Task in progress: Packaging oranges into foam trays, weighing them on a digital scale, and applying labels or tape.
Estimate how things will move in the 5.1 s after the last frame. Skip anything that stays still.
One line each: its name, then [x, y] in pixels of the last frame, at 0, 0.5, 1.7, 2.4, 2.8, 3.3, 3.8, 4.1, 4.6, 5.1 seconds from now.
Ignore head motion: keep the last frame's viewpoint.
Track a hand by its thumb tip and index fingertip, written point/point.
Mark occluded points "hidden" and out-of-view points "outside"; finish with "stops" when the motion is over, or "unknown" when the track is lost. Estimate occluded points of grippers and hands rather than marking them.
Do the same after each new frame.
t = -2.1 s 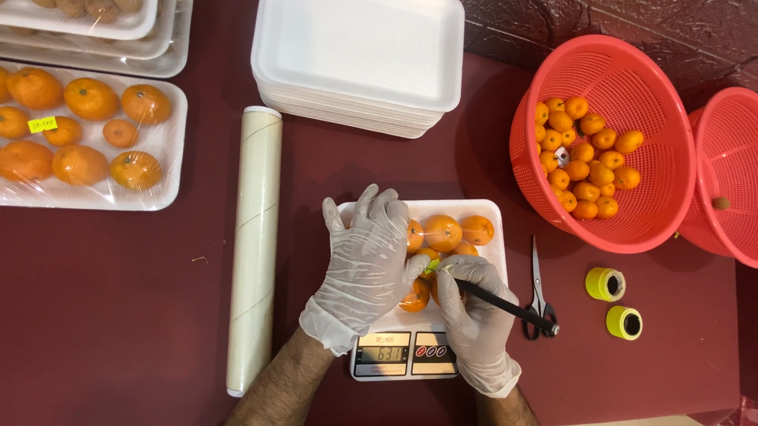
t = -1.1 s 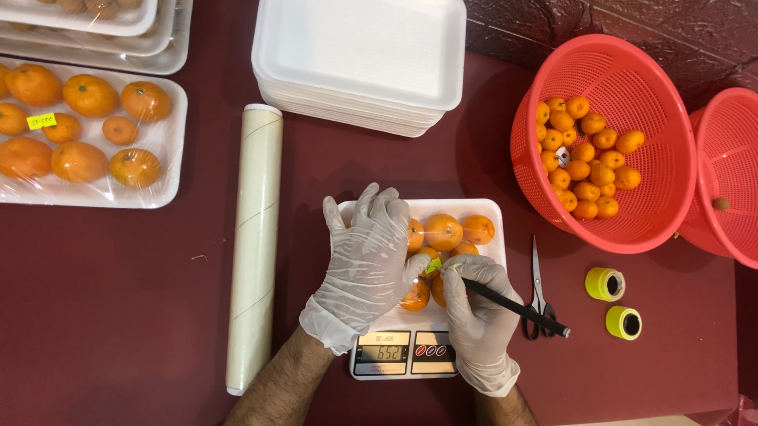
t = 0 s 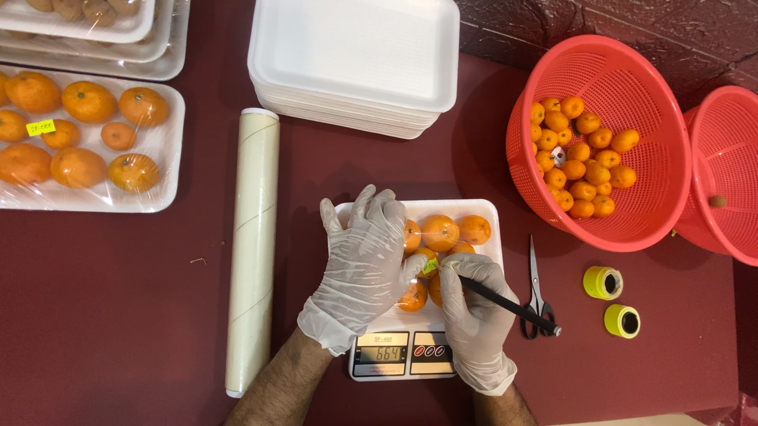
black pen: [503, 303] [503, 301] [518, 303] [671, 422] outside outside outside [656, 373] [560, 271] [549, 334]
left hand: [423, 258]/[397, 218] [419, 258]/[396, 219] [423, 258]/[397, 215] [470, 296]/[478, 269] [486, 322]/[490, 306] [535, 356]/[549, 334] [562, 363]/[580, 332] [588, 359]/[597, 330] [530, 352]/[533, 312] [564, 366]/[572, 330]
right hand: [445, 272]/[450, 270] [446, 272]/[451, 271] [454, 270]/[460, 271] [532, 332]/[525, 319] [537, 351]/[533, 333] [581, 358]/[545, 327] [621, 356]/[590, 335] [572, 328]/[580, 301] [518, 309]/[518, 271] [557, 316]/[559, 280]

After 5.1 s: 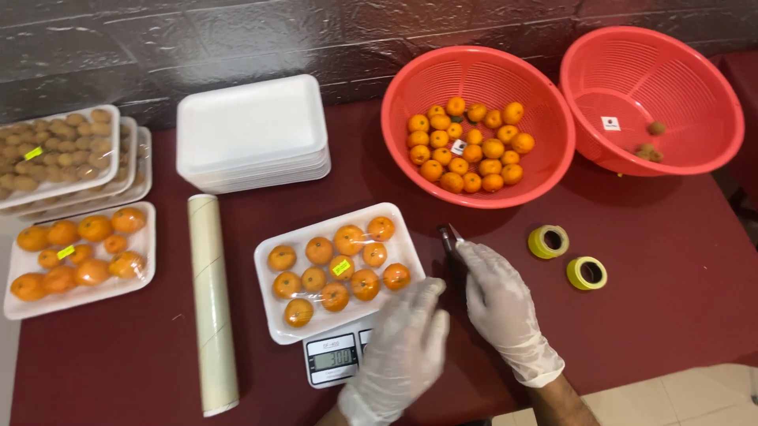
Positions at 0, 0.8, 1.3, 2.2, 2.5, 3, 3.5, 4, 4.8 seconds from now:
wrapped foam tray of oranges with yellow label: [340, 272] [341, 270] [340, 270] [290, 271] [199, 279] [55, 254] [54, 250] [64, 251] [45, 252]
left hand: [438, 312]/[437, 278] [249, 292]/[247, 269] [246, 279]/[252, 259] [179, 270]/[201, 250] [62, 290]/[92, 265] outside outside outside outside
right hand: [470, 280]/[456, 247] [410, 258]/[391, 241] [405, 252]/[399, 237] [358, 262]/[350, 241] [269, 265]/[268, 243] [127, 233]/[134, 223] [102, 232]/[117, 223] [97, 240]/[116, 225] [115, 247]/[120, 223]

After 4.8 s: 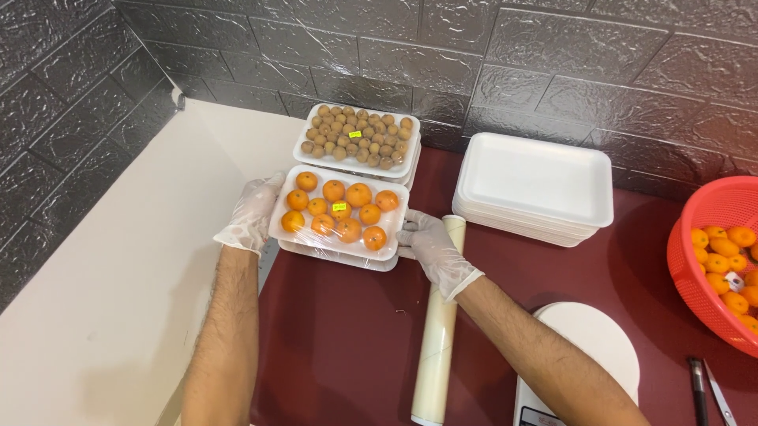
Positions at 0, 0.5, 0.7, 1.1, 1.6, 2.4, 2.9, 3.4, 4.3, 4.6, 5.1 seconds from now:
white foam tray: [534, 179] [534, 179] [534, 179] [534, 179] [534, 179] [534, 179] [539, 175] [560, 174] [602, 358] stops
left hand: [285, 174]/[294, 186] [283, 178]/[290, 191] [280, 184]/[287, 193] [281, 182]/[283, 189] [342, 197]/[343, 181] [457, 174]/[451, 160] [468, 179]/[457, 162] [482, 176]/[476, 168] [516, 355]/[500, 313] [509, 354]/[497, 314] [498, 334]/[496, 305]
right hand: [394, 232]/[395, 213] [393, 233]/[393, 212] [393, 234]/[393, 214] [397, 230]/[403, 212] [452, 236]/[452, 223] [623, 207]/[626, 200] [604, 212]/[609, 199] [631, 221]/[636, 202] outside/[701, 398] outside/[688, 396] [754, 423]/[724, 401]

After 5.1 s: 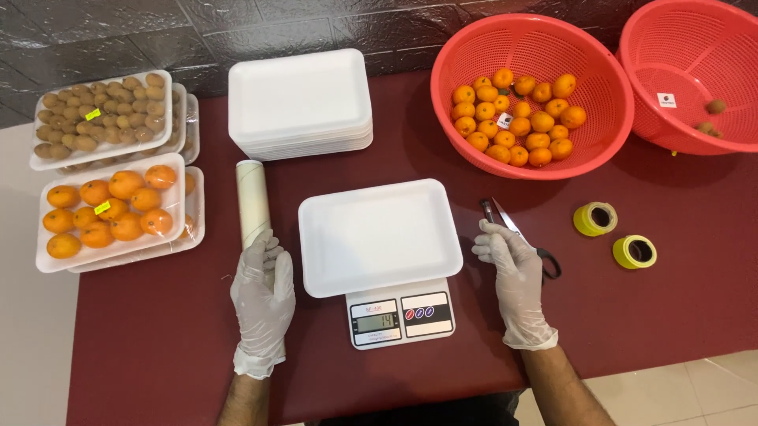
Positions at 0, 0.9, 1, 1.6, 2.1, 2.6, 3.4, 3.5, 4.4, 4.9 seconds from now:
left hand: [282, 258]/[271, 233] [288, 260]/[281, 240] [286, 260]/[280, 238] [293, 261]/[284, 233] [293, 261]/[285, 232] [292, 260]/[285, 232] [310, 265]/[299, 235] [309, 266]/[294, 236] [299, 244]/[285, 216] [324, 224]/[310, 199]
right hand: [495, 234]/[482, 226] [489, 247]/[488, 228] [478, 268]/[492, 235] [429, 307]/[480, 250] [441, 296]/[481, 250] [465, 285]/[486, 248] [460, 251]/[460, 229] [461, 248]/[462, 227] [480, 226]/[477, 210] [480, 218]/[479, 203]

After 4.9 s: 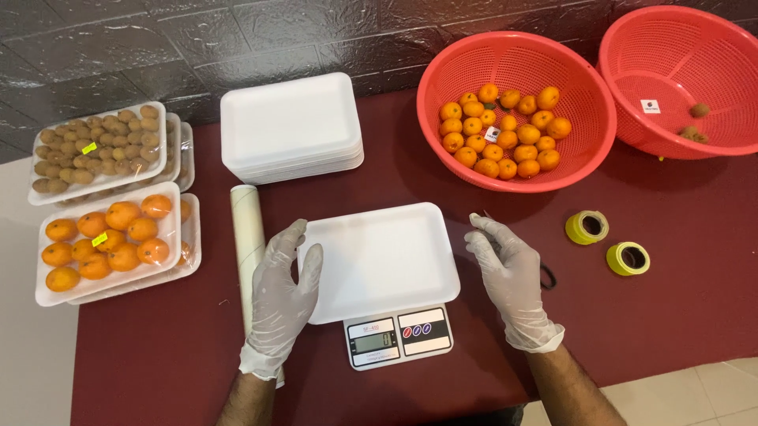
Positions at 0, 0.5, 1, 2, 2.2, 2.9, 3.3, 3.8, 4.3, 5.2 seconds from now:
small orange: [450, 111] [450, 111] [456, 101] [482, 98] [482, 121] [425, 220] [422, 224] stops
small orange: [558, 128] [558, 128] [558, 128] [558, 128] [558, 128] [558, 128] [558, 128] [558, 128] [558, 128] [550, 109]
left hand: [318, 248]/[304, 223] [434, 151]/[432, 136] [448, 102]/[443, 103] [481, 87]/[485, 79] [472, 110]/[481, 94] [420, 236]/[422, 207] [415, 239]/[416, 214] [412, 242]/[414, 210] [466, 183]/[464, 158] [541, 124]/[545, 95]
right hand: [471, 235]/[470, 219] [529, 144]/[533, 120] [453, 106]/[452, 97] [480, 114]/[487, 75] [483, 142]/[491, 98] [428, 241]/[427, 208] [426, 249]/[422, 212] [425, 252]/[423, 209] [499, 171]/[500, 152] [550, 130]/[554, 100]

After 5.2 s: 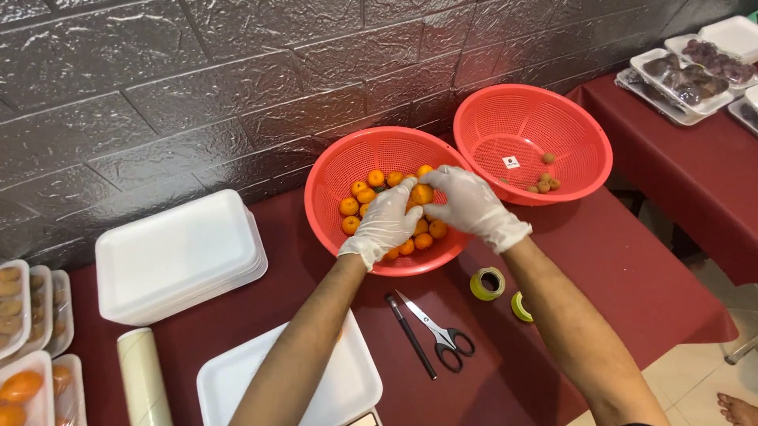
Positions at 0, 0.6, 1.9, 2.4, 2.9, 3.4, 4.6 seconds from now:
small orange: [422, 194] [275, 324] [223, 382] stops
small orange: [413, 216] [413, 216] [413, 216] [413, 216] [413, 216] [413, 208] [390, 243]
left hand: [417, 209]/[415, 182] [279, 340]/[271, 301] [226, 401]/[220, 368] [228, 402]/[215, 367] [275, 357]/[271, 327] [381, 240]/[377, 234] [392, 258]/[387, 228]
right hand: [426, 212]/[423, 185] [281, 344]/[272, 304] [236, 406]/[233, 374] [238, 404]/[241, 373] [277, 363]/[279, 338] [410, 221]/[404, 197] [387, 268]/[386, 231]

